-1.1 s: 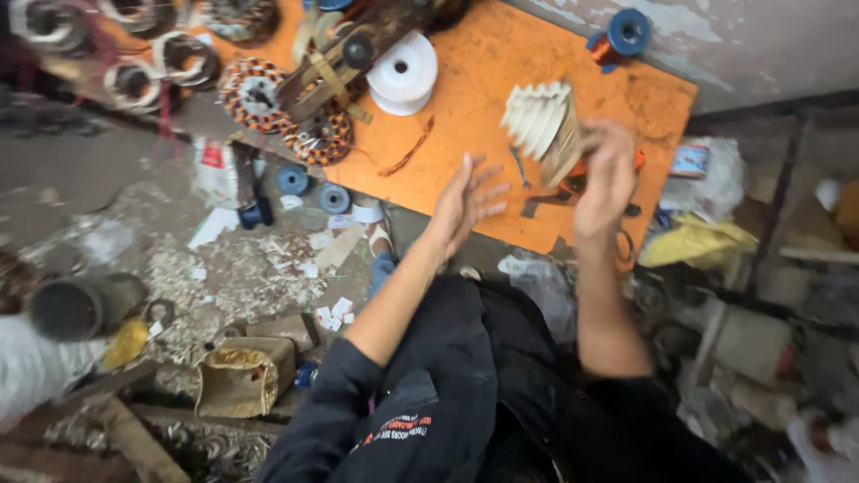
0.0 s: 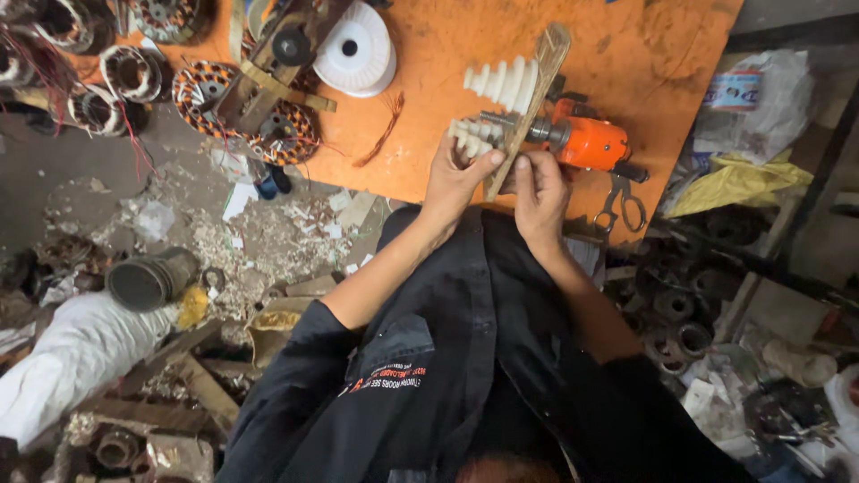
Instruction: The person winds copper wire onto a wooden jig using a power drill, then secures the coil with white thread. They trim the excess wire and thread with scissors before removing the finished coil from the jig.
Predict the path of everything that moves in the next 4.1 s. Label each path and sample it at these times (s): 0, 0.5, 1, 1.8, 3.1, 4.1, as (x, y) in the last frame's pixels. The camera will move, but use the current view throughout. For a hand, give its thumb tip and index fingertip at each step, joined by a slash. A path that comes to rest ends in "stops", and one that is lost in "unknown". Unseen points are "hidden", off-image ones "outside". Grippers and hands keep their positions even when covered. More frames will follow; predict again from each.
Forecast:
wooden winding jig with white stepped cones: (517, 114) (520, 112) (519, 112) (541, 101) (536, 94) (549, 95)
left hand: (499, 155)/(483, 123) (503, 150)/(485, 124) (503, 152)/(487, 128) (513, 146)/(487, 117) stops
right hand: (522, 159)/(517, 155) (523, 151)/(511, 144) (527, 149)/(507, 149) (539, 143)/(534, 130) (537, 140)/(530, 126) (547, 129)/(526, 136)

